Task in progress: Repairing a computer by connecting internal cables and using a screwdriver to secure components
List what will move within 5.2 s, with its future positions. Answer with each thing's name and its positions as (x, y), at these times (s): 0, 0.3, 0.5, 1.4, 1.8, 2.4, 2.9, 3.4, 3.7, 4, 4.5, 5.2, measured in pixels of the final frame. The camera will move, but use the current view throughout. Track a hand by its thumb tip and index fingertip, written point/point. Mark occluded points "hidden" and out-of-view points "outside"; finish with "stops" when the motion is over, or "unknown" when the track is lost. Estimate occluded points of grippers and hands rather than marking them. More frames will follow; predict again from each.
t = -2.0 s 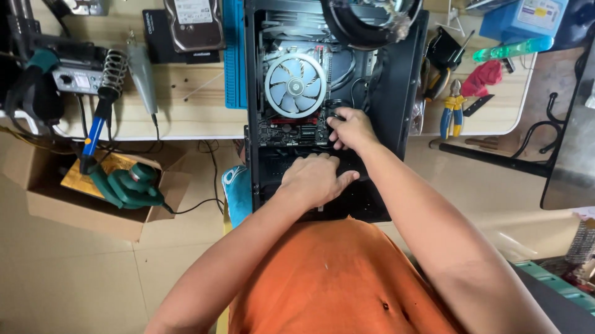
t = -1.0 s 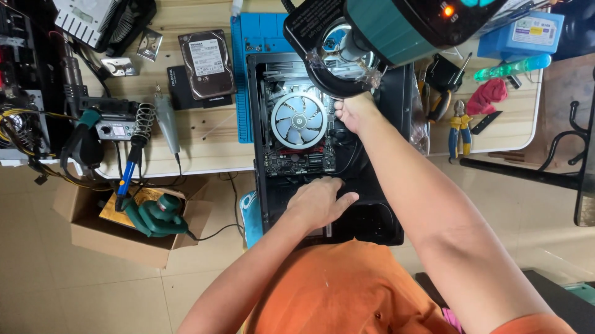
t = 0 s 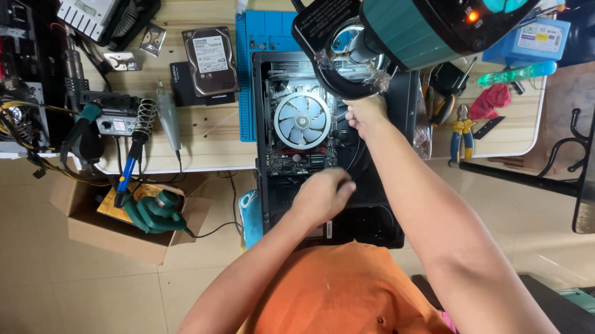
thick black power cable: (348, 121) (355, 119) (352, 115) (357, 115) (350, 116) (345, 106) (348, 103) (345, 103) stops
left hand: (354, 185)/(352, 179) (365, 132)/(352, 107) (356, 125)/(341, 107) (355, 113)/(347, 107) (357, 155)/(359, 139) (317, 150)/(306, 89) stops
right hand: (343, 100)/(349, 99) (349, 106)/(351, 103) (350, 112)/(351, 109) (360, 96)/(362, 96) (345, 100)/(349, 98) (339, 96)/(348, 96) (343, 97)/(349, 97) (339, 97)/(344, 99) (333, 94)/(338, 103) (334, 95)/(336, 95) (334, 99)/(337, 100) (338, 95)/(341, 90)

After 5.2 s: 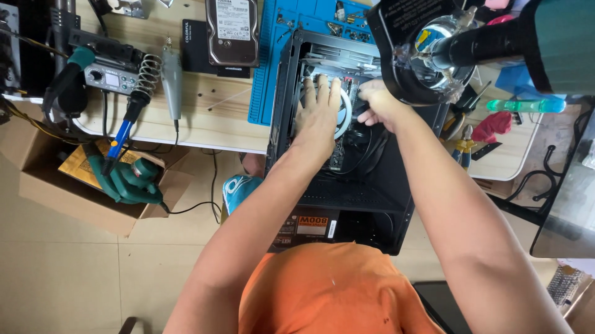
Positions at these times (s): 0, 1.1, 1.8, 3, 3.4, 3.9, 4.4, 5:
right hand: (358, 93)/(359, 89) (366, 120)/(368, 118) (364, 116)/(366, 117) (371, 118)/(374, 100) (363, 112)/(374, 116) (365, 109)/(374, 96) (358, 111)/(359, 110) (368, 104)/(363, 102)

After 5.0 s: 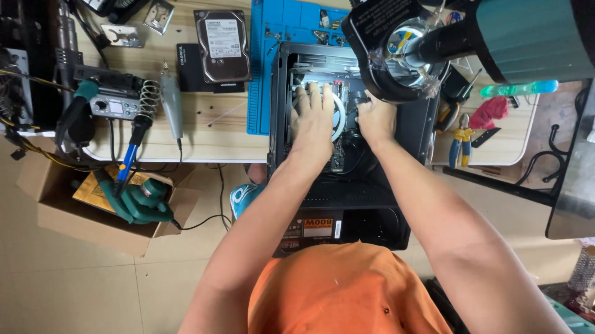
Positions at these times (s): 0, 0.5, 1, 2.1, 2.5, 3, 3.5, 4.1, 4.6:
thick black power cable: (359, 104) (356, 107) (356, 106) (349, 107) (347, 111) (347, 107) (349, 107) (351, 110) (353, 102)
left hand: (326, 148)/(323, 87) (326, 149)/(323, 88) (326, 150)/(324, 87) (326, 149)/(323, 88) (354, 112)/(363, 83) (360, 96)/(348, 100) (356, 101)/(347, 101) (350, 116)/(351, 94) (332, 143)/(314, 91)
right hand: (361, 104)/(356, 102) (351, 113)/(345, 105) (353, 115)/(348, 108) (344, 120)/(342, 111) (351, 123)/(349, 113) (339, 131)/(339, 108) (336, 127)/(333, 114) (359, 114)/(361, 100) (355, 110)/(353, 98)

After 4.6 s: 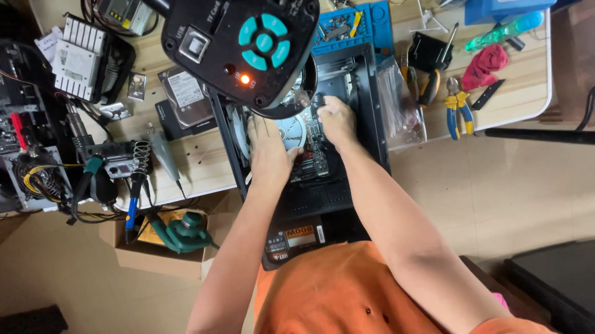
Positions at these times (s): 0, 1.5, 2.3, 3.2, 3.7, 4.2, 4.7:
black open computer case: (305, 154) (305, 154) (305, 154) (305, 154) (313, 158) (314, 151) (321, 151)
left hand: (299, 152)/(263, 110) (300, 150)/(265, 111) (298, 148)/(270, 114) (295, 150)/(279, 121) (258, 199)/(237, 186) (225, 198)/(244, 184) (236, 184)/(244, 168)
right hand: (320, 112)/(318, 100) (316, 114)/(325, 103) (322, 108)/(327, 106) (406, 134)/(401, 123) (372, 184)/(389, 154) (344, 196)/(338, 186) (316, 173)/(327, 155)

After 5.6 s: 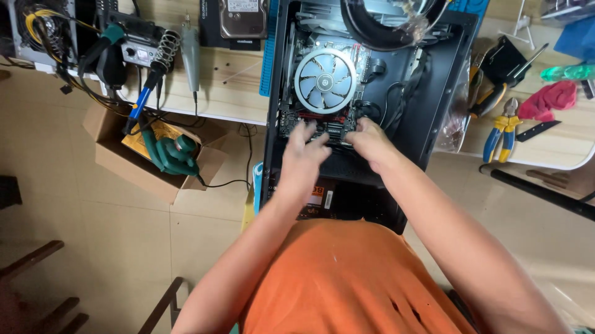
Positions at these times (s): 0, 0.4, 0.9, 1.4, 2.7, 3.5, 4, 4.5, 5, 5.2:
left hand: (327, 151)/(301, 122) (315, 124)/(298, 105) (311, 141)/(315, 116) (289, 93)/(262, 70) (300, 88)/(281, 62) (285, 98)/(274, 77) (223, 146)/(238, 138) (282, 240)/(286, 233) (274, 220)/(271, 210) (278, 222)/(275, 214)
right hand: (339, 140)/(349, 123) (352, 142)/(354, 123) (350, 141)/(357, 121) (382, 96)/(380, 86) (361, 93)/(362, 84) (393, 203)/(369, 190) (410, 255)/(393, 258) (438, 263)/(423, 257) (436, 221)/(432, 213) (427, 207)/(424, 198)

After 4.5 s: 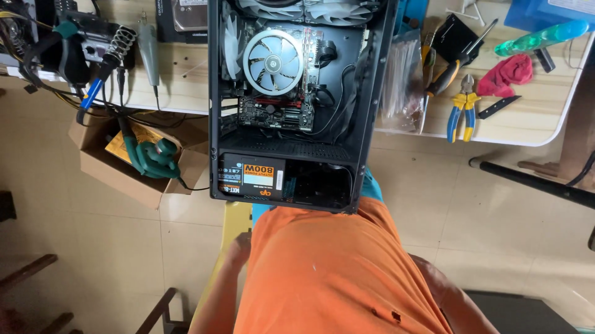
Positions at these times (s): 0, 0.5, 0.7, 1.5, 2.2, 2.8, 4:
black open computer case: (296, 100) (296, 100) (296, 100) (296, 100) (295, 92) (303, 94) (317, 94)
thin black cable: (339, 105) (339, 105) (339, 105) (339, 105) (337, 124) (342, 120) (312, 122)
left hand: (254, 233)/(259, 227) (241, 209)/(239, 201) (244, 212)/(242, 204) (208, 213)/(208, 204) (213, 163)/(200, 142) (213, 161)/(206, 144) (271, 147)/(277, 139)
right hand: (404, 244)/(392, 241) (401, 202)/(399, 195) (391, 187)/(389, 179) (332, 184)/(328, 186) (334, 132)/(336, 131) (346, 127)/(347, 127) (334, 132)/(329, 127)

